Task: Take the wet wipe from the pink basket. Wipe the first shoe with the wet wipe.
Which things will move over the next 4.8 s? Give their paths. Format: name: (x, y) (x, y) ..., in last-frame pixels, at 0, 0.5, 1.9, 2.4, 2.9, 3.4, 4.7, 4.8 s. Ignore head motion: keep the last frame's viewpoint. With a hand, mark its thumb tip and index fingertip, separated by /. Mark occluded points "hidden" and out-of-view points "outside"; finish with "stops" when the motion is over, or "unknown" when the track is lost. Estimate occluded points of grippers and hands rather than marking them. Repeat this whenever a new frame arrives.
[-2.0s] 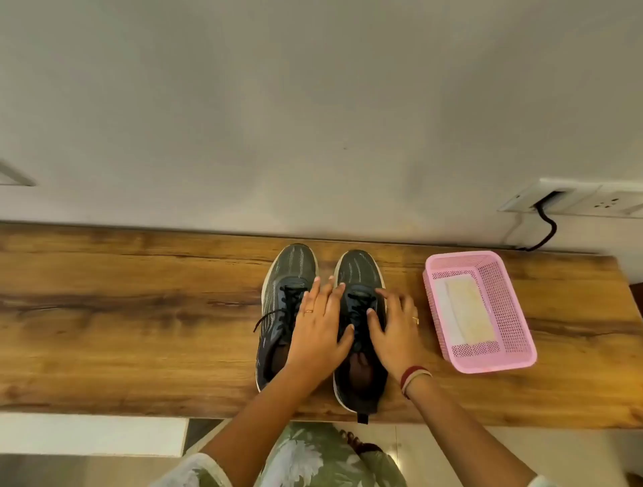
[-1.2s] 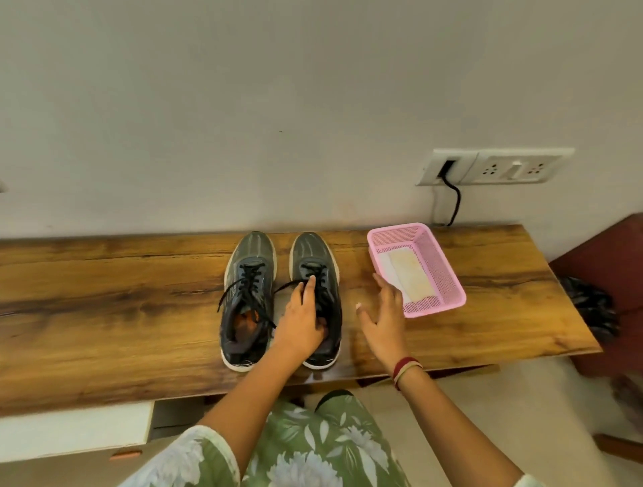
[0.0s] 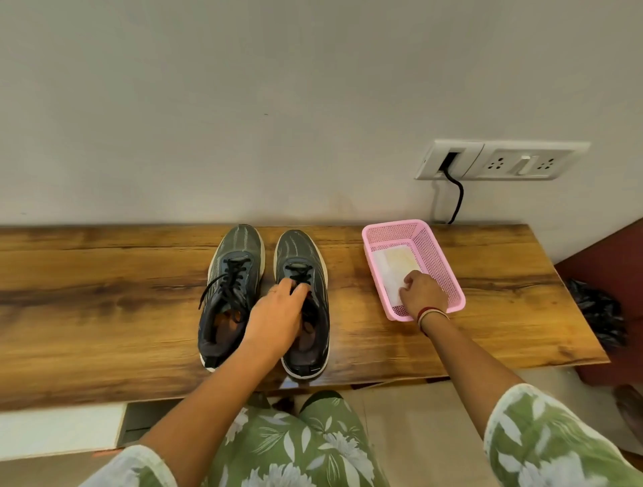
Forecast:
grey and black sneaker: (303, 301) (304, 303) (271, 348) (288, 328) (296, 319) (301, 323) (281, 357) (278, 356)
white wet wipe: (404, 266) hidden (367, 296) (342, 259) (321, 256) (336, 270) (296, 351) (291, 350)
left hand: (296, 300)/(306, 276) (304, 297)/(302, 286) (302, 345)/(306, 348) (302, 336)/(299, 325) (297, 348)/(306, 332) (307, 349)/(305, 337) (258, 378)/(252, 383) (269, 382)/(275, 388)
right hand: (404, 286)/(407, 279) (416, 269)/(420, 271) (386, 285)/(387, 271) (357, 246)/(360, 239) (339, 245)/(337, 236) (341, 247)/(348, 240) (314, 322)/(315, 333) (309, 320)/(310, 332)

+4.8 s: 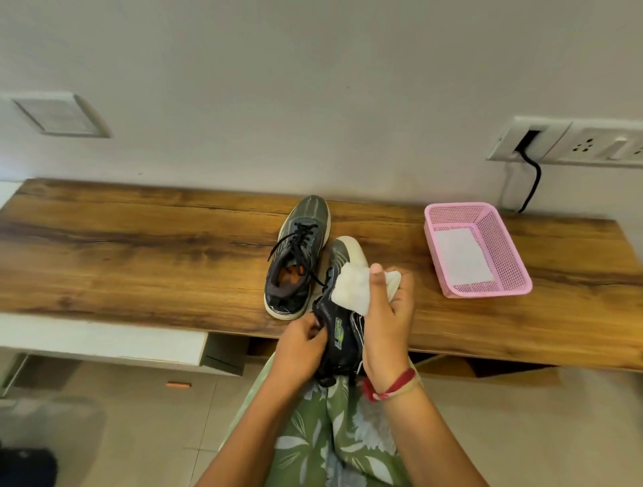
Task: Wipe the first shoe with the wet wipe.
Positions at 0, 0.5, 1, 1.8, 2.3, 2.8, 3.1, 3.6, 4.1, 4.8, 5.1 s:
grey and black sneaker: (338, 309) (356, 299) (354, 294) (344, 264) (347, 253) (343, 247) (345, 250) (351, 251) (349, 250) (360, 292) (359, 304)
white wet wipe: (361, 287) (401, 274) (404, 271) (422, 266) (372, 280) (352, 296) (349, 294) (351, 304) (341, 298) (440, 304) (367, 330)
left hand: (331, 326)/(336, 332) (368, 323)/(363, 300) (365, 310)/(364, 297) (341, 271)/(330, 256) (333, 251)/(326, 241) (320, 234)/(328, 236) (333, 235)/(341, 238) (334, 241)/(345, 240) (333, 243)/(352, 246) (343, 288)/(358, 284) (341, 302)/(358, 311)
right hand: (378, 265)/(378, 276) (422, 259)/(421, 252) (422, 255)/(415, 247) (420, 259)/(433, 238) (379, 297)/(362, 268) (367, 305)/(348, 278) (355, 303)/(340, 275) (363, 312)/(347, 286) (347, 302)/(335, 276) (444, 292)/(440, 266) (374, 355)/(354, 315)

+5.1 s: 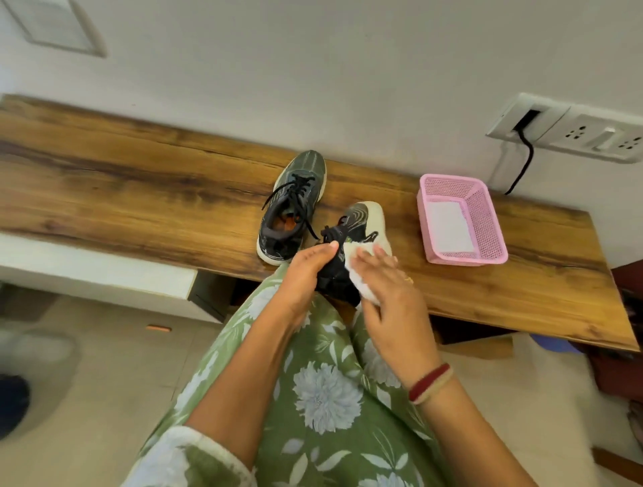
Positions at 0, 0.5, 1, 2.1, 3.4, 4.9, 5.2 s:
grey and black sneaker: (354, 246) (363, 249) (357, 242) (357, 247) (348, 247) (347, 254) (343, 259)
white wet wipe: (360, 267) (362, 265) (354, 260) (336, 292) (342, 290) (354, 303) (402, 273)
left hand: (337, 243)/(352, 253) (347, 246)/(356, 255) (343, 244)/(335, 266) (346, 256)/(343, 268) (347, 256)/(342, 265) (343, 262)/(340, 270) (349, 247)/(354, 266)
right hand: (364, 290)/(350, 252) (368, 290)/(359, 255) (358, 280)/(347, 246) (340, 312)/(327, 279) (358, 293)/(332, 278) (363, 318)/(340, 296) (397, 263)/(395, 247)

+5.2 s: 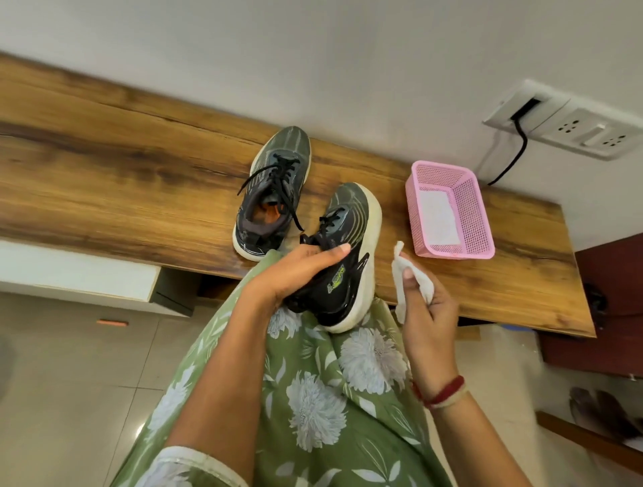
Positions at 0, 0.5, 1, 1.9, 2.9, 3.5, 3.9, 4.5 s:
grey and black sneaker: (340, 261) (336, 260) (338, 265) (336, 248) (335, 252) (335, 257) (334, 256) (333, 252)
white wet wipe: (409, 281) (361, 281) (361, 278) (335, 281) (343, 274) (397, 253) (351, 269) (341, 277)
left hand: (347, 247)/(352, 269) (340, 250)/(329, 272) (335, 237)/(332, 261) (326, 230)/(332, 256) (328, 233)/(322, 258) (327, 235)/(325, 259) (324, 238)/(324, 251) (322, 236)/(317, 250)
right hand: (404, 270)/(401, 250) (370, 298)/(348, 271) (366, 295)/(354, 259) (332, 292)/(319, 261) (350, 294)/(332, 257) (397, 246)/(389, 233) (348, 285)/(343, 251) (342, 292)/(337, 257)

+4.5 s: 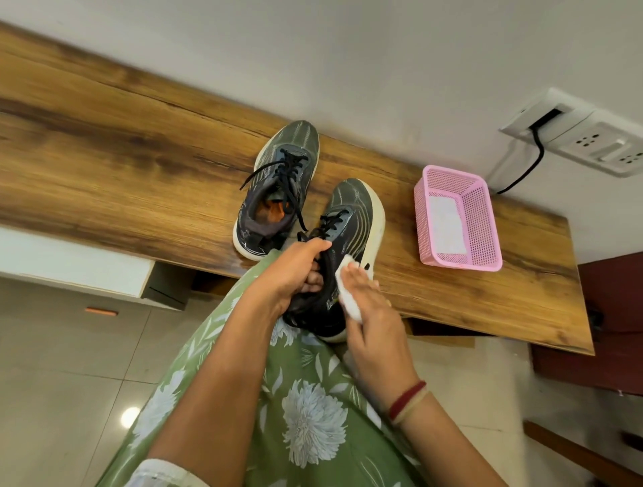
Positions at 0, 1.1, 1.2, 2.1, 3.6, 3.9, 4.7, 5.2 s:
white wet wipe: (348, 286) (337, 271) (353, 262) (353, 292) (324, 316) (325, 308) (370, 261) (356, 280)
right hand: (348, 303)/(345, 264) (339, 289)/(325, 255) (354, 277)/(341, 246) (355, 310)/(342, 273) (328, 339)/(312, 294) (323, 324)/(313, 287) (370, 278)/(362, 245) (364, 291)/(344, 264)

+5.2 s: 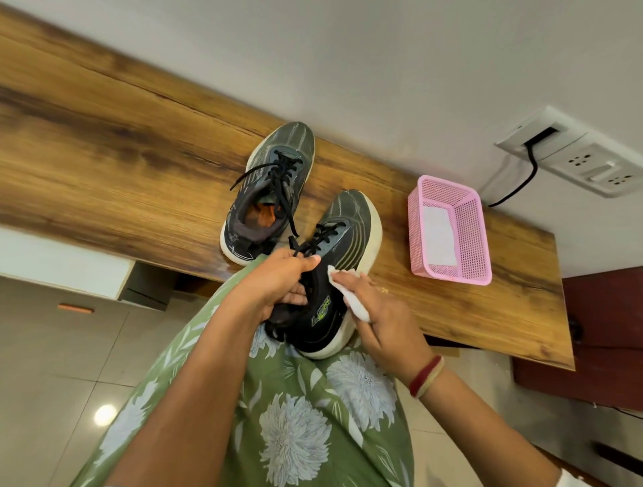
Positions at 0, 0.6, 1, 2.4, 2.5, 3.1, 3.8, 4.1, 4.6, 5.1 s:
white wet wipe: (348, 292) (339, 296) (338, 267) (351, 272) (332, 284) (418, 243) (345, 264) (345, 256) (345, 251) (340, 258)
right hand: (355, 304)/(336, 275) (339, 302)/(317, 277) (337, 283)/(322, 258) (351, 283)/(338, 259) (333, 298)/(318, 270) (418, 227)/(407, 221) (342, 277)/(333, 249) (346, 266)/(336, 238) (340, 259)/(330, 241) (336, 265)/(324, 248)

